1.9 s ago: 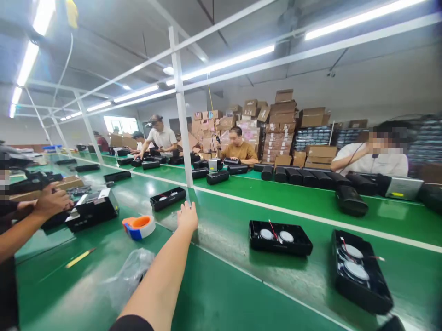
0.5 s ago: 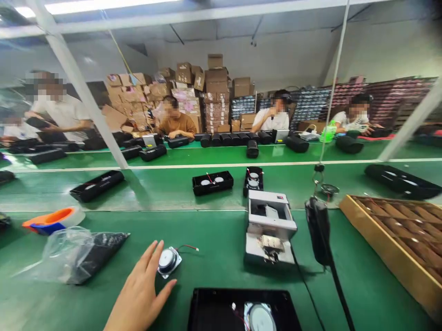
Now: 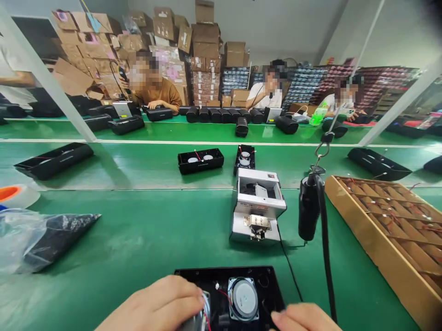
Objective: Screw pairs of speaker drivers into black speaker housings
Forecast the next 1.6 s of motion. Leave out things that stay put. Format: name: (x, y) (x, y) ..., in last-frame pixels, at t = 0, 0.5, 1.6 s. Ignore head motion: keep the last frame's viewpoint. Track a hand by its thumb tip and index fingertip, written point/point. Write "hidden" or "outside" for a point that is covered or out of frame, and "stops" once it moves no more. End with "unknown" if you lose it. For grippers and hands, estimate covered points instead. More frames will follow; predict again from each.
silver speaker driver: (198, 313) hidden (208, 294)

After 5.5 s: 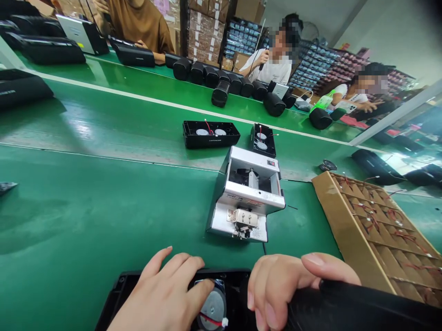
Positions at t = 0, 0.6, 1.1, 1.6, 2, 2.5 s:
black electric screwdriver: (359, 311) (329, 292) (303, 319) hidden hidden hidden
right hand: (319, 266)/(286, 321) (313, 289)/(295, 258) (276, 290)/(252, 299) outside/(259, 268) unknown

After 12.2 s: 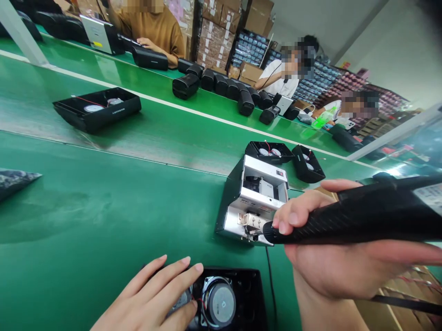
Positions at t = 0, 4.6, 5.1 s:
black electric screwdriver: (359, 216) (377, 198) (375, 225)

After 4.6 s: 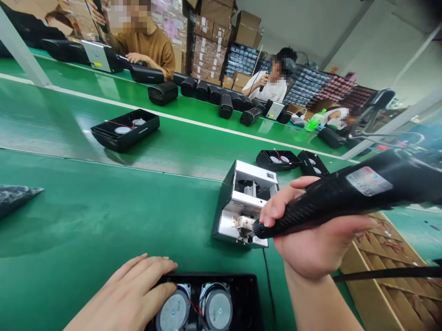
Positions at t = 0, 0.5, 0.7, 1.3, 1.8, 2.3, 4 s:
black electric screwdriver: (338, 195) (337, 213) (329, 270) (307, 260) (296, 253) (255, 252) (350, 200)
right hand: (391, 221)/(295, 186) (397, 238)/(301, 191) (355, 282)/(301, 228) (271, 321)/(209, 245) (261, 322)/(204, 249) outside/(185, 265) (412, 225)/(306, 191)

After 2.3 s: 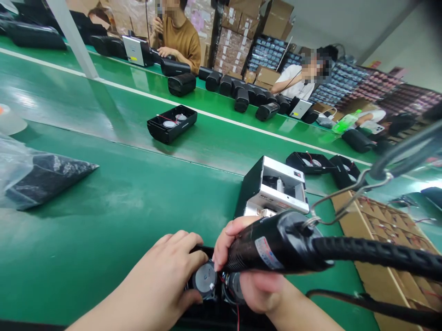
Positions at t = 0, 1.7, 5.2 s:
black electric screwdriver: (269, 245) (382, 207) hidden
black speaker housing: (218, 285) (218, 285) (221, 273)
right hand: (275, 293)/(229, 234) outside/(347, 185) unknown

